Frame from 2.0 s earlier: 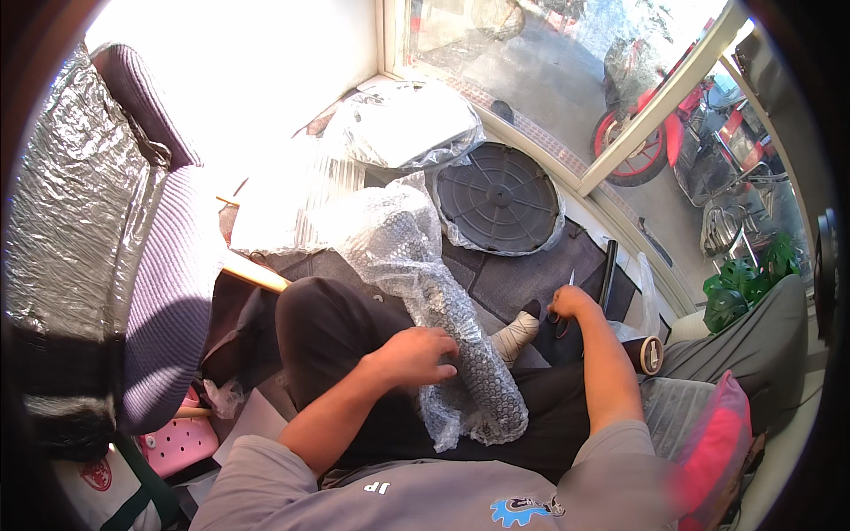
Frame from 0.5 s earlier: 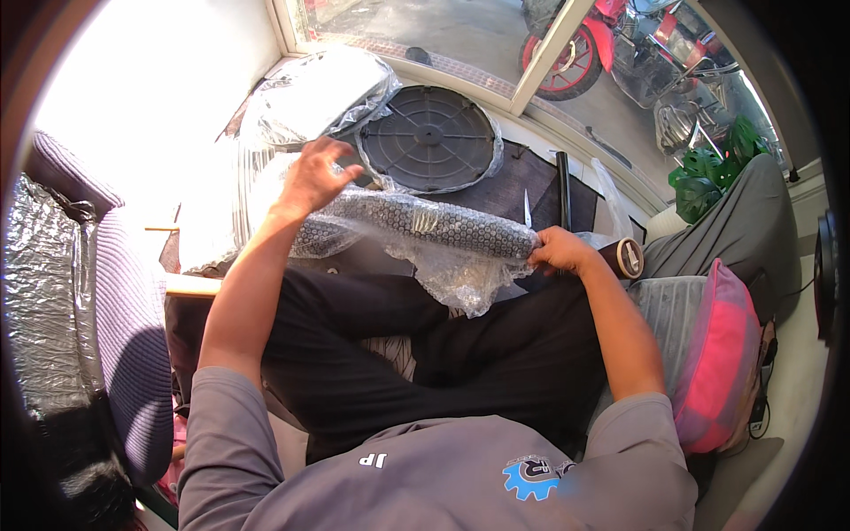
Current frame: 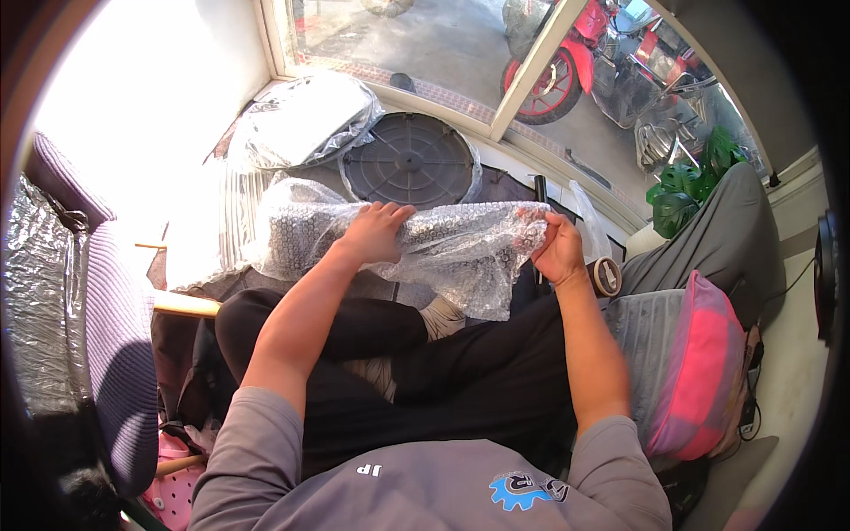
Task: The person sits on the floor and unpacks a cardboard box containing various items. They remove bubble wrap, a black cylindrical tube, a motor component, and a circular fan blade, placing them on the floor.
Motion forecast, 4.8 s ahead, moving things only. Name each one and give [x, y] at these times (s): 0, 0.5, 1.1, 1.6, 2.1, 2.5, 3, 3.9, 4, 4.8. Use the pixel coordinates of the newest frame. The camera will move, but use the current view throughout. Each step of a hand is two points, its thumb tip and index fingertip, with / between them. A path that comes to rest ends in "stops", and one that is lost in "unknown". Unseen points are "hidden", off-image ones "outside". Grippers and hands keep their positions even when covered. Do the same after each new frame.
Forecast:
black fan motor with neck housing: [379, 232] [373, 250] [369, 234] [427, 208] [490, 224] [451, 171] [393, 207] [404, 250] [407, 244] [426, 242]
bubble wrap sleeve: [412, 246] [379, 255] [374, 241] [373, 223] [231, 213] [188, 245] stops
white foam shaft cap: hidden hidden hidden hidden [426, 180] [365, 131] [352, 174] [359, 222] [353, 229] [344, 235]
left hand: [394, 253]/[413, 208] [380, 246]/[385, 198] [248, 191]/[240, 197] [171, 162]/[176, 164] [135, 85]/[98, 90] [317, 182]/[305, 150] [355, 208]/[341, 177] [392, 254]/[373, 205] [388, 251]/[370, 202] [397, 253]/[382, 203]
right hand: [549, 217]/[532, 213] [449, 280]/[447, 244] [439, 276]/[431, 226] [533, 267]/[524, 213] [576, 275]/[570, 222] [544, 223]/[539, 168] [470, 243]/[461, 198] [402, 231]/[390, 204] [385, 228]/[364, 214] [395, 204]/[384, 177]

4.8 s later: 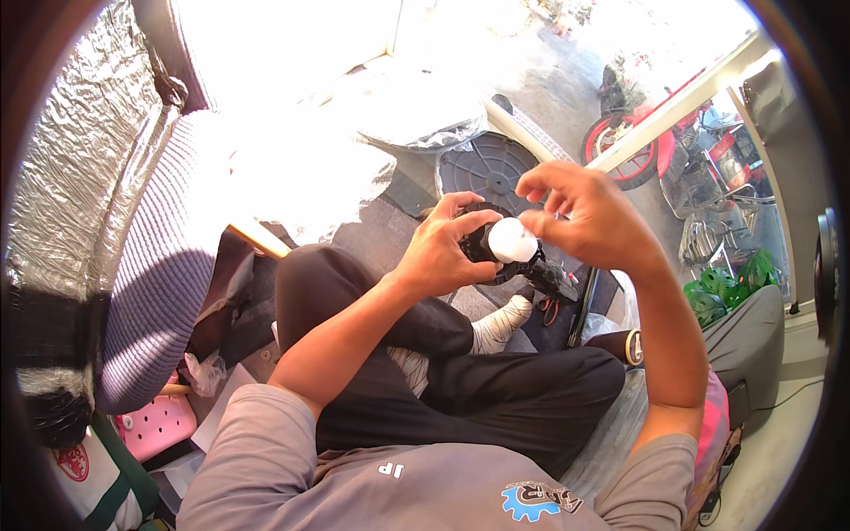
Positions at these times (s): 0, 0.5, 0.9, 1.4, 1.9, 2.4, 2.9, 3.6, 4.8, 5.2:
black fan motor with neck housing: [521, 265] [500, 261] [509, 248] [503, 262] [470, 263] [450, 281] [460, 280] [451, 282] [470, 248] [468, 251]
white foam shaft cap: [511, 240] [511, 233] [615, 169] [517, 343] stops
left hand: [492, 266]/[493, 216] [490, 265]/[491, 214] [479, 255]/[480, 212] [476, 280]/[498, 233] [440, 304]/[423, 196] [437, 321]/[421, 225] [439, 321]/[423, 225] [434, 329]/[422, 226] [423, 256]/[441, 202] [426, 262]/[450, 205]
right hand: [534, 227]/[528, 199] [525, 250]/[520, 209] [598, 200]/[600, 164] [509, 289]/[520, 229] [478, 304]/[472, 246] [435, 269]/[454, 224] [477, 249]/[460, 201] [452, 292]/[441, 239] [514, 317]/[510, 270] [516, 311]/[504, 262]

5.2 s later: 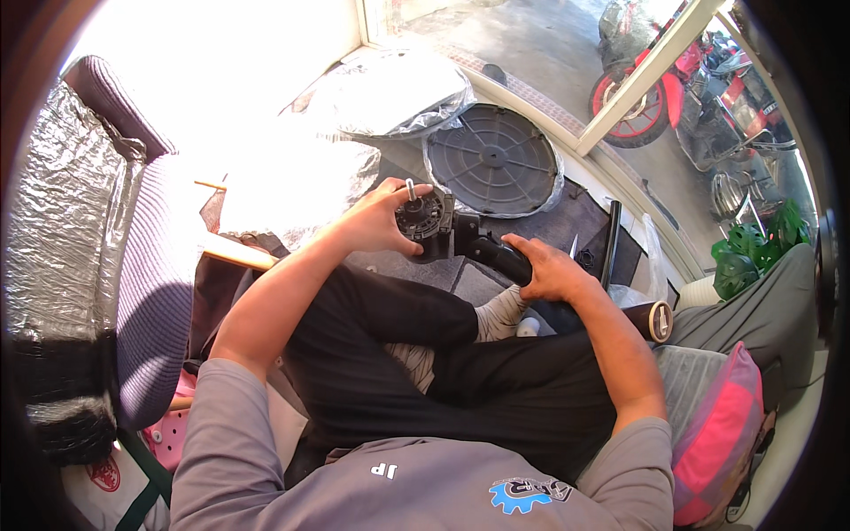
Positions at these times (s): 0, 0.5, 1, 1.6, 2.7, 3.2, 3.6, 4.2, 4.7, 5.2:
black fan motor with neck housing: [458, 235] [452, 211] [444, 214] [443, 230] stops
flat white packet: [396, 93] [396, 93] [396, 93] [394, 90] [261, 155] [280, 150] stops
clear plastic bag: [389, 104] [389, 104] [389, 104] [389, 104] [389, 104] [388, 94] [431, 100] [487, 186] [483, 198] [486, 199]
round black fan grilles with blade: hidden hidden hidden hidden [390, 95] [391, 94] [436, 99] [492, 189] [494, 196] [494, 196]
left hand: [415, 253]/[434, 189] [395, 228]/[427, 175] [398, 240]/[418, 169] [376, 117]/[352, 116] [261, 178]/[245, 195] [387, 147]/[396, 132] [427, 148]/[440, 140] [511, 214]/[509, 212] [491, 180]/[489, 175] [488, 170]/[493, 150]
right hand: [523, 292]/[504, 241] [485, 261]/[475, 212] [479, 260]/[481, 214] [532, 285]/[536, 251] [528, 279]/[531, 245] [528, 282]/[531, 248] [526, 277]/[529, 247] [561, 210]/[559, 203] [501, 178]/[496, 170] [521, 137]/[513, 145]

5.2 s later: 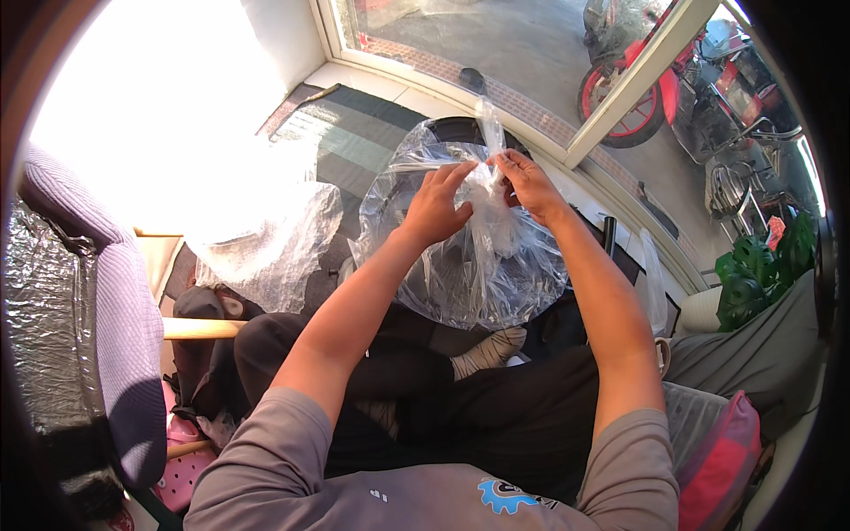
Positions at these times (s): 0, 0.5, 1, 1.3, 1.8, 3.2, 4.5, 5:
clear plastic bag: [462, 232] [471, 226] [478, 229] [468, 236] [463, 227] [467, 216] [466, 228] [447, 218]
round black fan grilles with blade: [465, 236] [465, 236] [465, 236] [465, 236] [467, 237] [471, 216] [476, 226] [469, 231]
left hand: [462, 201]/[466, 178] [385, 166]/[374, 138] [444, 239]/[448, 236] [441, 316]/[453, 307] [443, 292]/[409, 288] [409, 224]/[408, 191] [442, 254]/[448, 249] [369, 209]/[376, 202]
right hand: [497, 161]/[489, 170] [590, 192]/[584, 180] [599, 227]/[599, 197] [540, 213]/[529, 192] [501, 265]/[507, 236] [507, 257]/[506, 230] [476, 276]/[484, 255] [502, 277]/[517, 263]

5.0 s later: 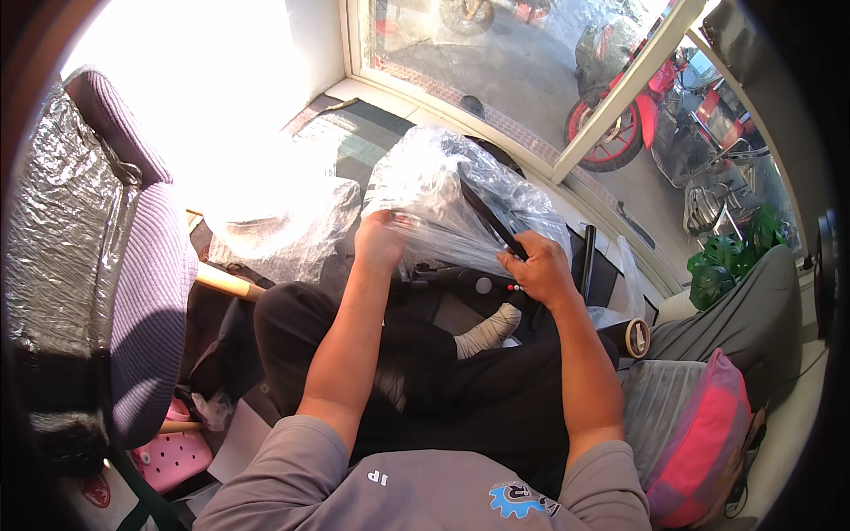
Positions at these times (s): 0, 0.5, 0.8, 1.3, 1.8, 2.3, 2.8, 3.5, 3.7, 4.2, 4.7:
clear plastic bag: [458, 206] [467, 215] [477, 207] [475, 202] [470, 217] [470, 217] [471, 213] [463, 223] [463, 217] [459, 230] [315, 171]
round black fan grilles with blade: [478, 212] [480, 224] [487, 218] [468, 220] [469, 228] [469, 228] [462, 222] [447, 194] [455, 188] [599, 127] [581, 218]
left hand: [385, 203]/[391, 199] [428, 189]/[426, 180] [419, 184]/[427, 179] [372, 178]/[355, 152] unknown
right hand: [502, 256]/[513, 246] [488, 275]/[502, 255] [491, 262]/[501, 250] [473, 307]/[478, 287] unknown

